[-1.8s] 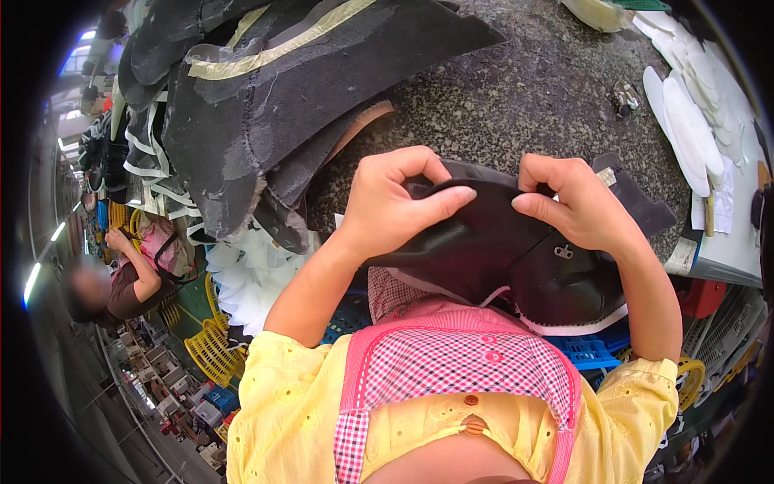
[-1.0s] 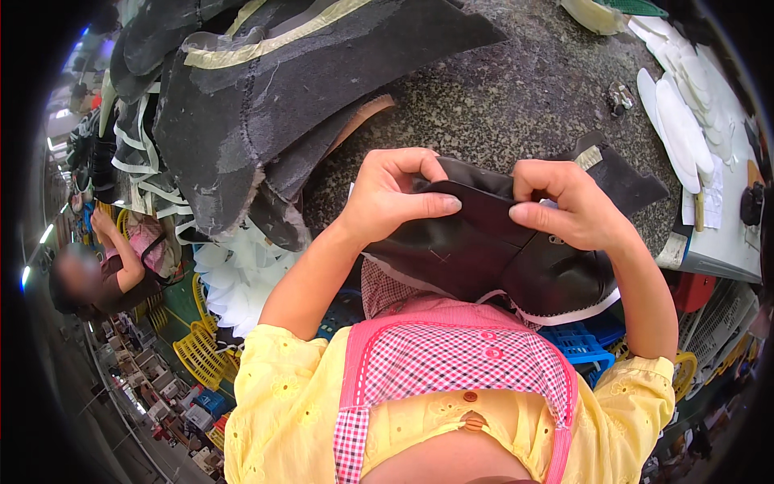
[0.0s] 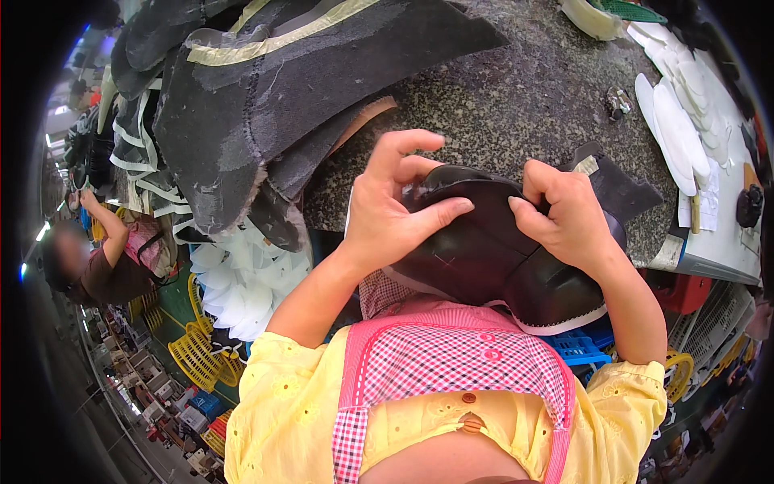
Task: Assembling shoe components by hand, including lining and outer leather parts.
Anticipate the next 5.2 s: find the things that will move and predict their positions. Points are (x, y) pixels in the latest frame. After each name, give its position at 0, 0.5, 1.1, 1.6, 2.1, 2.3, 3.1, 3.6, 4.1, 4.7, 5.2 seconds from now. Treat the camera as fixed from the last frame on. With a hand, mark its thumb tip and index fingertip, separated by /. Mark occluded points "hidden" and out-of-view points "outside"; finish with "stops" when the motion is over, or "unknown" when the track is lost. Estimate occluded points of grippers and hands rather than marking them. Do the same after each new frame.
black leather boot upper with fur lining: (493, 246) (490, 251) (485, 255) (505, 241) (493, 221) (482, 217) (507, 217) (487, 213) (491, 208) (496, 206) (493, 202)
left hand: (467, 201)/(445, 179) (450, 195)/(428, 197) (490, 239)/(490, 192) (498, 218)/(493, 199) (483, 177)/(455, 164) (480, 176)/(467, 170) (510, 177)/(496, 155) (481, 173)/(464, 164) (469, 173)/(507, 146) (467, 164)/(504, 137) (468, 168)/(503, 140)
right hand: (515, 203)/(540, 200) (517, 207)/(543, 205) (526, 233)/(538, 201) (542, 197)/(539, 175) (505, 165)/(501, 142) (538, 161)/(550, 119) (586, 137)/(590, 108) (557, 135)/(557, 120) (547, 134)/(553, 119) (543, 124)/(553, 115) (545, 126)/(556, 122)

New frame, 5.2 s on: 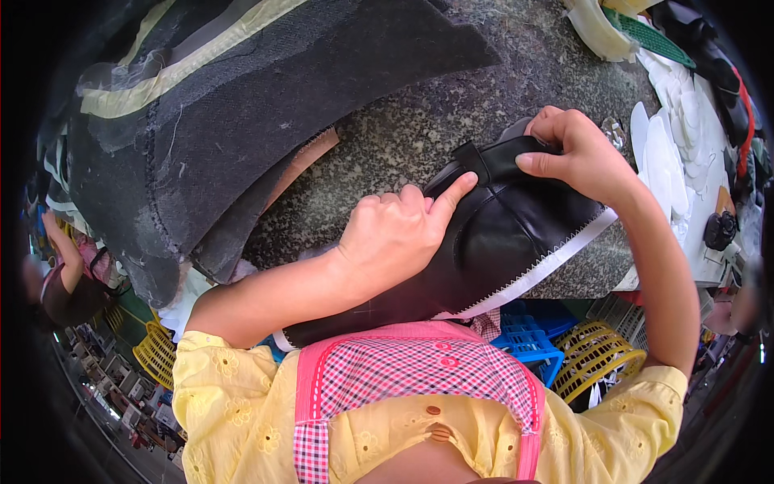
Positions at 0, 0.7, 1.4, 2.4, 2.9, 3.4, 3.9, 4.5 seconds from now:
black leather boot upper with fur lining: (452, 248) (449, 248) (448, 248) (456, 258) (463, 252) (465, 249) (459, 250) (457, 331)
left hand: (425, 207)/(470, 176) (420, 211)/(467, 179) (416, 214)/(462, 179) (449, 211)/(482, 168) (453, 214)/(494, 174) (462, 213)/(497, 173) (456, 189)/(495, 148) (479, 304)/(442, 279)
right hand: (522, 161)/(535, 151) (521, 169)/(530, 154) (515, 163)/(527, 149) (527, 160)/(537, 152) (534, 171)/(548, 159) (526, 153)/(549, 143) (535, 99)/(560, 63) (575, 223)/(584, 215)

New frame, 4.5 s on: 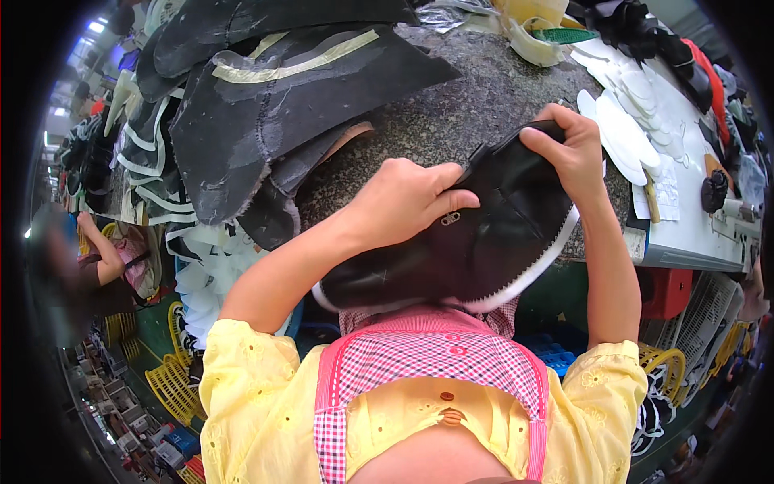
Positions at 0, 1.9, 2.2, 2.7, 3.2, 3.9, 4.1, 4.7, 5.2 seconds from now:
black leather boot upper with fur lining: (460, 242) (462, 268) (454, 258) (468, 247) (481, 271) (486, 273) (489, 284) (502, 215) (521, 196)
left hand: (469, 204)/(441, 193) (486, 308)/(498, 298) (465, 290)/(468, 265) (499, 206)/(508, 136) (498, 259)/(473, 219) (490, 260)/(456, 227) (489, 294)/(442, 263) (467, 176)/(444, 190) (500, 201)/(506, 168)
right hand: (518, 136)/(529, 138) (511, 257)/(526, 219) (499, 288)/(500, 259) (486, 194)/(493, 189) (500, 249)/(519, 228) (502, 253)/(522, 229) (513, 290)/(537, 256) (629, 230)/(607, 216) (555, 223)/(556, 192)

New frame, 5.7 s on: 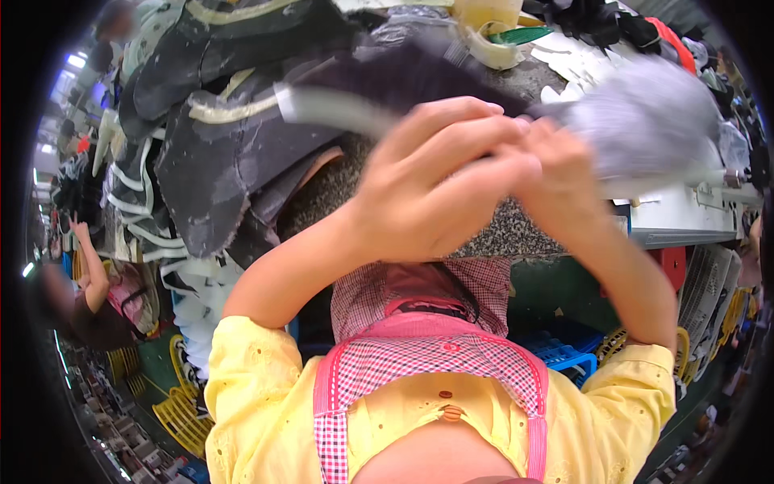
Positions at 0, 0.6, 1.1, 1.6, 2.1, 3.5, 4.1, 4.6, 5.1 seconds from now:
black leather boot upper with fur lining: (496, 103) (467, 195) (480, 196) (457, 201) (455, 204) (448, 190) (465, 185) (456, 182) (453, 197)
left hand: (483, 182)/(509, 126) (433, 223)/(449, 200) (421, 226)/(446, 203) (434, 184)/(453, 165) (437, 191)/(445, 167) (480, 264)/(515, 228) (469, 262)/(509, 234) (468, 265)/(512, 231) (501, 192)/(511, 110)
right hand: (517, 173)/(520, 166) (461, 250)/(462, 214) (481, 243)/(477, 222) (455, 214)/(463, 174) (467, 222)/(482, 173) (551, 184)/(561, 181) (557, 197)/(568, 173) (517, 169)/(526, 162) (524, 194)/(557, 173)

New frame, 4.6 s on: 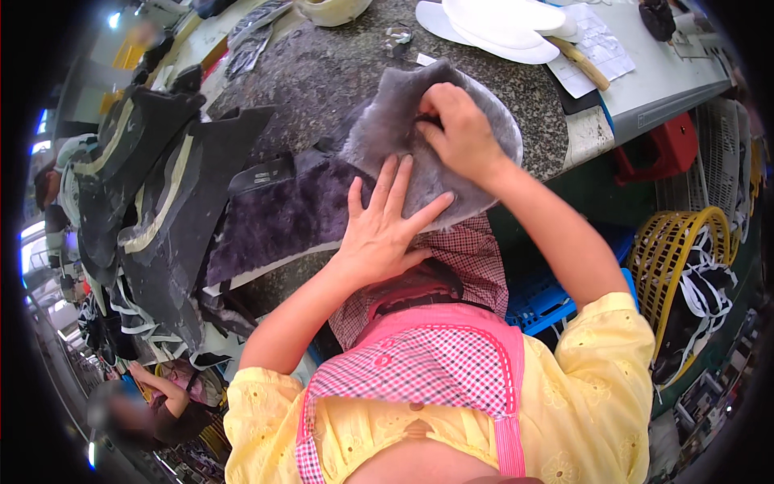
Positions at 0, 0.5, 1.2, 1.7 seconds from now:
black leather boot upper with fur lining: (357, 179) (343, 209) (374, 242) (394, 268)
left hand: (422, 250)/(448, 196) (387, 177)/(359, 73) (354, 193)/(332, 192) (368, 262)/(358, 278)
right hand: (419, 125)/(423, 112) (415, 164)/(448, 113) (463, 162)/(452, 126) (470, 168)/(457, 137)

